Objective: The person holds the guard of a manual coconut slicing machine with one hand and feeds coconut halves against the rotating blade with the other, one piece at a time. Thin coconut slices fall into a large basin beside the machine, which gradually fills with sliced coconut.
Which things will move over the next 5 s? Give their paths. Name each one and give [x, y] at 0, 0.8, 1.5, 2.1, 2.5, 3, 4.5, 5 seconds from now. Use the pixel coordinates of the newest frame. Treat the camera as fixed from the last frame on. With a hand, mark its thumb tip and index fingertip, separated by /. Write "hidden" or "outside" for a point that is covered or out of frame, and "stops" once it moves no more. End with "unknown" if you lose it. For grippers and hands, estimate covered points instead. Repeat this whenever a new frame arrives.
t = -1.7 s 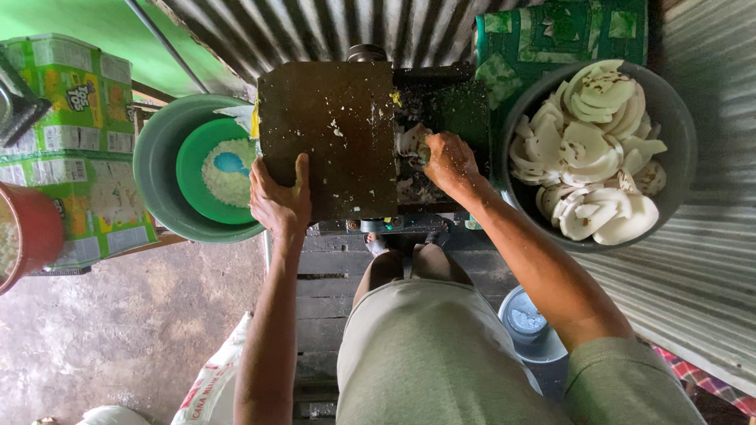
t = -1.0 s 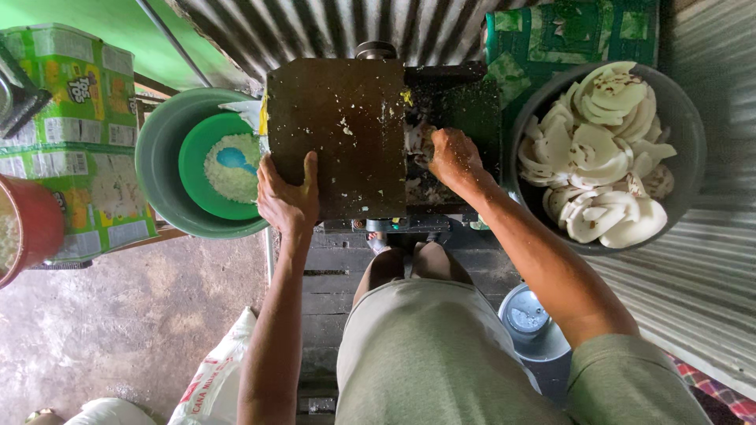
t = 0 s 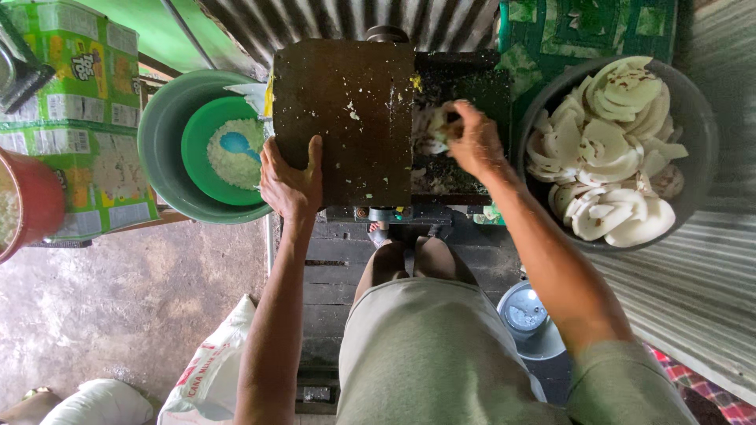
small bunch of white coconut pieces: [432, 130] [428, 163] [424, 161] [428, 113] [423, 113] [424, 138] stops
right hand: [448, 135]/[445, 107] [441, 167]/[445, 154] [434, 164]/[434, 153] [442, 116]/[438, 111] [438, 119]/[442, 121] [440, 144]/[446, 141] [436, 130]/[435, 119] [424, 132]/[432, 126]

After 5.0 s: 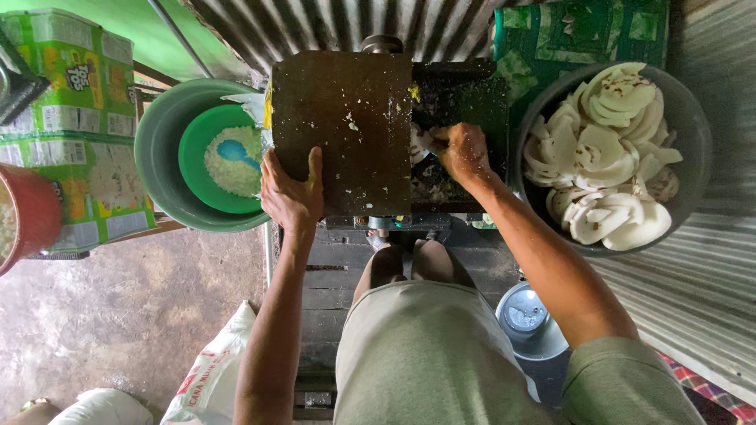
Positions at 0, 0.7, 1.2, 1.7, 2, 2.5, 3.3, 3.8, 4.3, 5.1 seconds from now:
left hand: [319, 149]/[270, 148] [320, 150]/[274, 151] [328, 147]/[288, 150] [330, 142]/[292, 147] [324, 143]/[280, 143] [325, 144]/[282, 145] [325, 146]/[284, 148] [328, 148]/[287, 151] stops
right hand: [422, 142]/[430, 136] [431, 140]/[439, 144] [433, 137]/[433, 130] [438, 133]/[432, 126] [432, 136]/[429, 128] [430, 134]/[427, 129] [431, 136]/[423, 133] [437, 141]/[427, 135] [584, 157]/[595, 145] [652, 143]/[650, 117]

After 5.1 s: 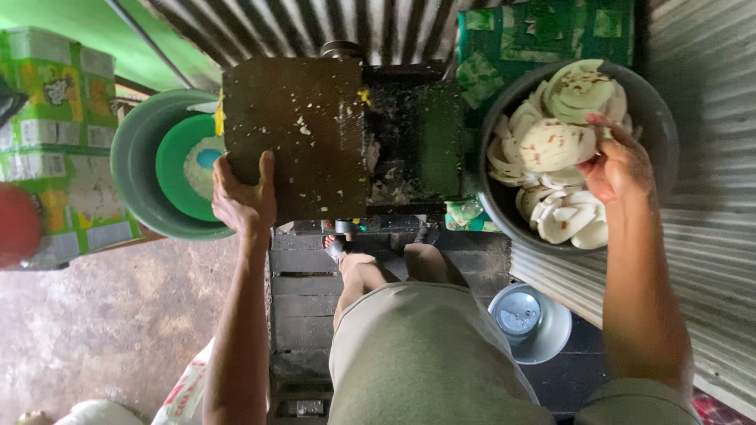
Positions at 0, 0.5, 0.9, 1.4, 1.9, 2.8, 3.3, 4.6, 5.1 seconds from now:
stack of brown-flecked coconut slices: [558, 144] [414, 149] [388, 150] [382, 148] [377, 146] stops
right hand: [599, 140]/[595, 115] [430, 134]/[417, 129] [404, 160]/[396, 145] [395, 159]/[390, 146] [389, 156]/[384, 143] [388, 155]/[380, 144] [393, 162]/[378, 148] [406, 168]/[391, 159] [403, 164]/[386, 160]

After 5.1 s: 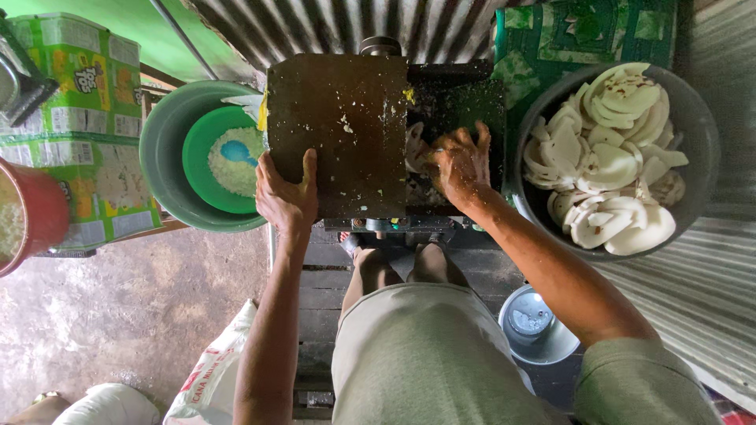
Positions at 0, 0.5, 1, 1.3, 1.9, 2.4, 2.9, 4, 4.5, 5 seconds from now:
right hand: [445, 165]/[428, 161] [442, 165]/[427, 161] [441, 156]/[434, 150] [453, 149]/[437, 143] [434, 158]/[437, 128] [428, 153]/[429, 133] [425, 152]/[421, 136] [422, 154]/[425, 125] [434, 153]/[430, 132] [427, 151]/[426, 134]

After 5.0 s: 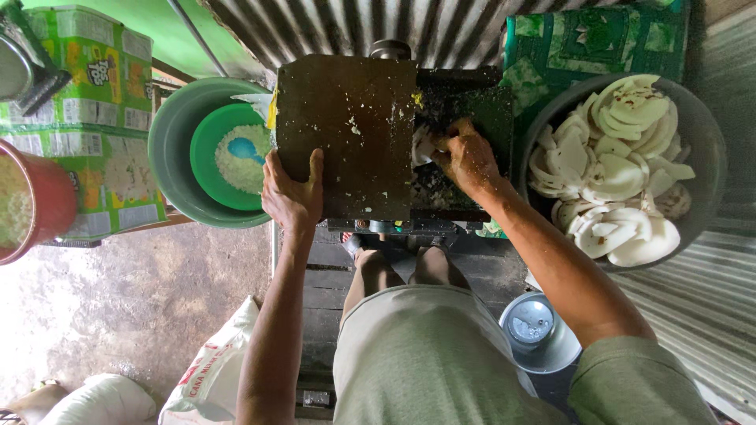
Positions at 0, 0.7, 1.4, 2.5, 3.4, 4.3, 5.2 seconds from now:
right hand: [433, 156]/[433, 139] [433, 155]/[434, 145] [436, 152]/[439, 141] [443, 132]/[443, 141] [440, 131]/[427, 127] [432, 143]/[427, 143] [429, 148]/[426, 143]

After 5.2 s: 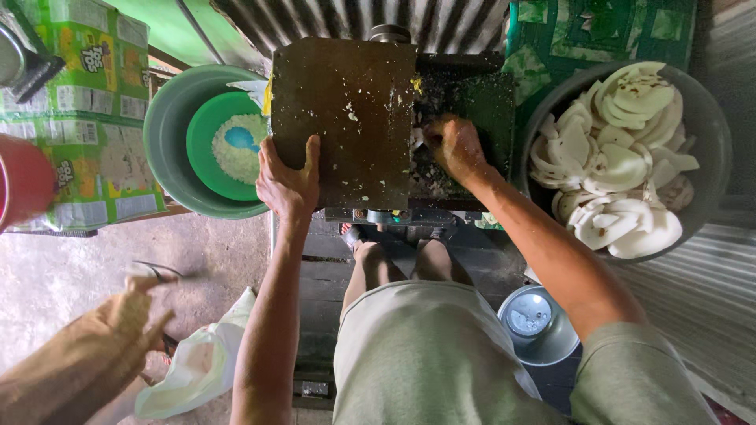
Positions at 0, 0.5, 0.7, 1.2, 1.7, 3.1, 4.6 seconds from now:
stack of curved white coconut slices: [569, 144] [569, 144] [569, 144] hidden hidden [457, 146] [435, 140]
right hand: [427, 135]/[425, 131] [431, 139]/[424, 134] [431, 136]/[425, 136] [431, 128]/[435, 136] [559, 140]/[566, 123] [466, 160]/[462, 133] [451, 153]/[452, 131]

